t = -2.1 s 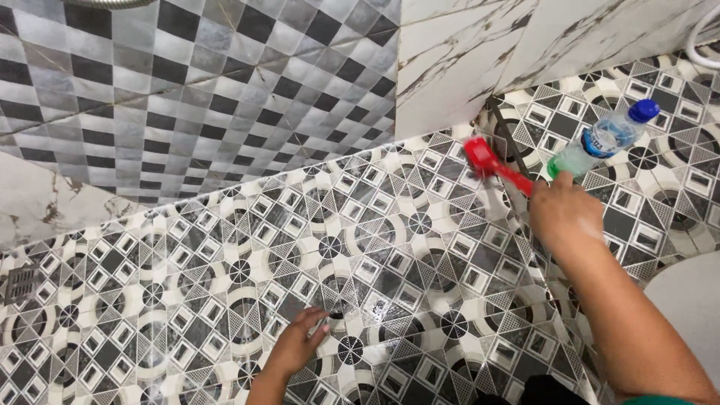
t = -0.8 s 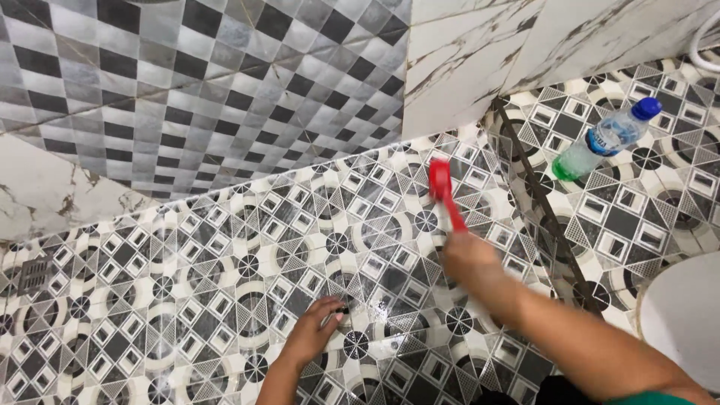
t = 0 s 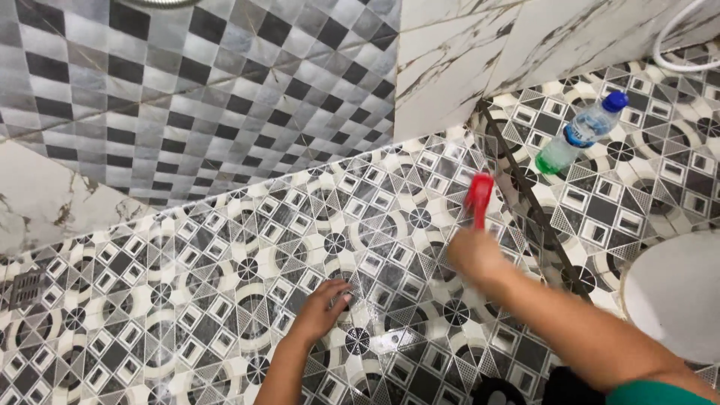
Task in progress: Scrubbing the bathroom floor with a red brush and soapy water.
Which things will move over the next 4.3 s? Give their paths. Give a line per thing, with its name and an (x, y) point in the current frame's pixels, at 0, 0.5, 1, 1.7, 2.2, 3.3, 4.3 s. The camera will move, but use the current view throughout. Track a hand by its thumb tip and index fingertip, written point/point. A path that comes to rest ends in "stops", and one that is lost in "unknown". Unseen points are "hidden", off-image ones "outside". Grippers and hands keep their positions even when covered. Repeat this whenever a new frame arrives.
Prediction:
red long-handled scrub brush: (480, 208) (467, 250) (460, 243) (387, 301) (413, 292) (416, 303) (416, 292)
left hand: (348, 299)/(350, 286) (348, 297)/(350, 284) (372, 309)/(375, 289) (371, 329)/(366, 327) (373, 308)/(384, 313) (374, 301)/(392, 304) (399, 307)/(405, 324)
right hand: (463, 252)/(467, 251) (459, 296)/(456, 294) (429, 301)/(435, 296) (384, 327)/(379, 292) (420, 295)/(411, 291) (425, 310)/(420, 304) (420, 307)/(414, 290)

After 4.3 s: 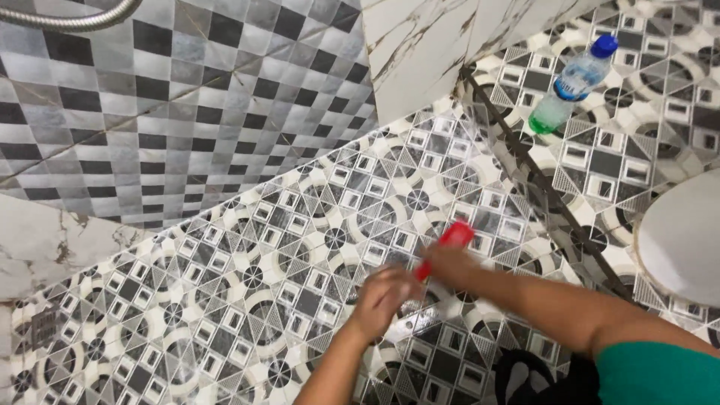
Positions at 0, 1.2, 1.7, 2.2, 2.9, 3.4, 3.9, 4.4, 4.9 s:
red long-handled scrub brush: (428, 263) (327, 324) (336, 328) (340, 296) (340, 307) (323, 332) (316, 290) (339, 262) (315, 241)
left hand: (406, 285)/(416, 300) (217, 378)/(269, 380) (282, 402)/outside (351, 345)/(336, 362) (347, 380)/(329, 393) (300, 362)/(291, 378) (347, 354)/(323, 369) (368, 319)/(354, 331) (358, 292)/(348, 310)
right hand: (436, 276)/(428, 260) (352, 308)/(349, 303) (345, 319)/(340, 315) (345, 297)/(341, 289) (341, 301)/(338, 300) (328, 341)/(337, 338) (324, 287)/(326, 287) (337, 252)/(334, 256) (334, 259)/(325, 253)

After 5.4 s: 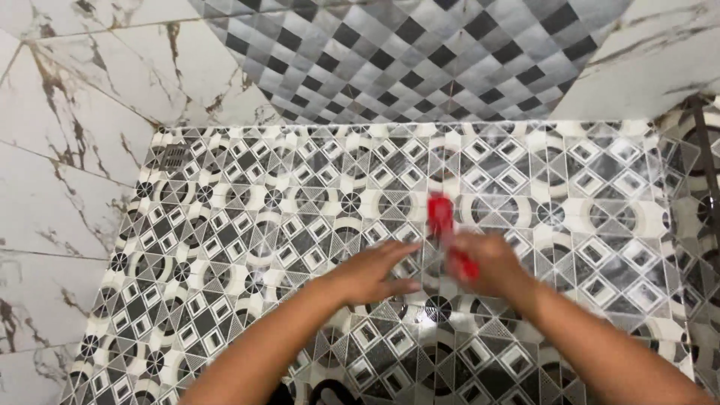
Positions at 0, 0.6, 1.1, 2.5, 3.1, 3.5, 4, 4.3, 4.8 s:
red long-handled scrub brush: (448, 234) (440, 218) (437, 200) (379, 222) (374, 227) (396, 256) (373, 246) (347, 270) (415, 239)
left hand: (418, 291)/(420, 245) (341, 265)/(341, 255) (358, 261)/(358, 249) (306, 232)/(305, 225) (288, 239)/(286, 232) (295, 256)/(294, 248) (307, 244)/(306, 238) (289, 242)/(290, 234) (320, 238)/(321, 230)
right hand: (446, 251)/(440, 244) (444, 256)/(435, 244) (446, 224)/(439, 223) (440, 228)/(439, 225) (429, 235)/(431, 227) (464, 260)/(458, 250) (432, 261)/(434, 253) (401, 279)/(399, 266) (475, 257)/(481, 249)

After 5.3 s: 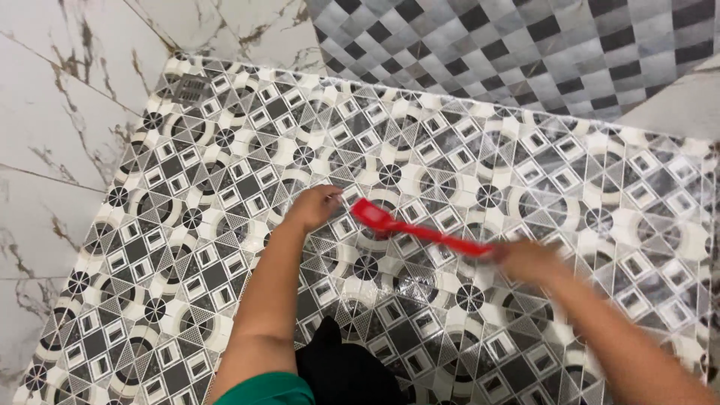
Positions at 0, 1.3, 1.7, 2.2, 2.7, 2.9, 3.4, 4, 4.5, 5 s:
red long-handled scrub brush: (423, 233) (366, 220) (352, 207) (429, 147) (431, 196) (464, 194) (506, 187) (486, 244) (426, 184) (550, 144)
left hand: (339, 200)/(340, 192) (314, 195)/(314, 188) (319, 201)/(321, 194) (321, 204)/(322, 196) (327, 199)/(329, 192) (334, 204)/(334, 196) (348, 208)/(349, 203) (347, 206)/(348, 199) (352, 206)/(355, 200) (329, 211)/(329, 204)
right hand: (480, 257)/(484, 250) (420, 241)/(427, 226) (403, 224)/(412, 222) (461, 193)/(473, 191) (474, 239)/(492, 235) (523, 236)/(534, 235) (538, 238)/(558, 249) (560, 278)/(572, 271) (483, 224)/(492, 219) (610, 180)/(628, 196)

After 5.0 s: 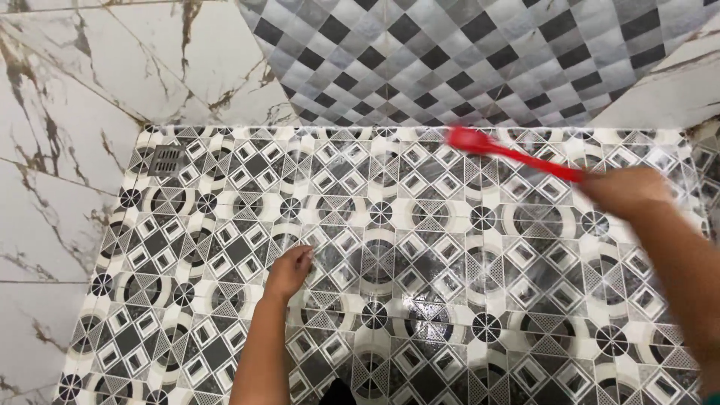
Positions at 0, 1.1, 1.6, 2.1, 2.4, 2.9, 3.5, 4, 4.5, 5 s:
red long-handled scrub brush: (518, 156) (369, 163) (541, 220) (558, 215) (646, 186) (689, 159) (604, 211) (664, 212) (623, 205) (632, 205)
left hand: (311, 256)/(310, 248) (340, 255)/(341, 245) (389, 274)/(394, 266) (470, 267)/(472, 258) (490, 264)/(488, 256) (487, 260)/(488, 253) (495, 251)/(496, 247) (487, 259)/(492, 253) (491, 266)/(502, 259) (497, 268)/(503, 263)
right hand: (580, 185)/(600, 197) (407, 198)/(418, 200) (601, 281)/(610, 285) (605, 281)/(604, 278) (688, 238)/(690, 237) (693, 209)/(690, 208) (614, 256)/(617, 256) (694, 242)/(691, 245) (660, 256)/(654, 251) (677, 259)/(663, 245)

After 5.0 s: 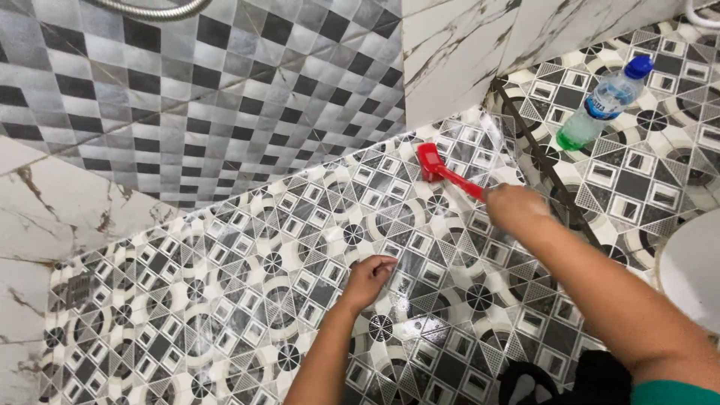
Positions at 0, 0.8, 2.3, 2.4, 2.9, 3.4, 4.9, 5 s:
red long-handled scrub brush: (452, 178) (498, 178) (374, 224) (371, 208) (362, 252) (349, 258) (270, 272) (263, 220)
left hand: (389, 269)/(394, 262) (358, 268)/(361, 260) (318, 257)/(317, 248) (322, 254)/(324, 245) (293, 263)/(296, 251) (214, 306)/(213, 299) (231, 270)/(232, 261) (230, 271)/(231, 262)
right hand: (497, 207)/(489, 199) (492, 225)/(497, 227) (423, 239)/(424, 229) (415, 237)/(425, 239) (428, 269)/(427, 256) (413, 258)/(408, 240) (323, 241)/(317, 229) (313, 224)/(315, 210)

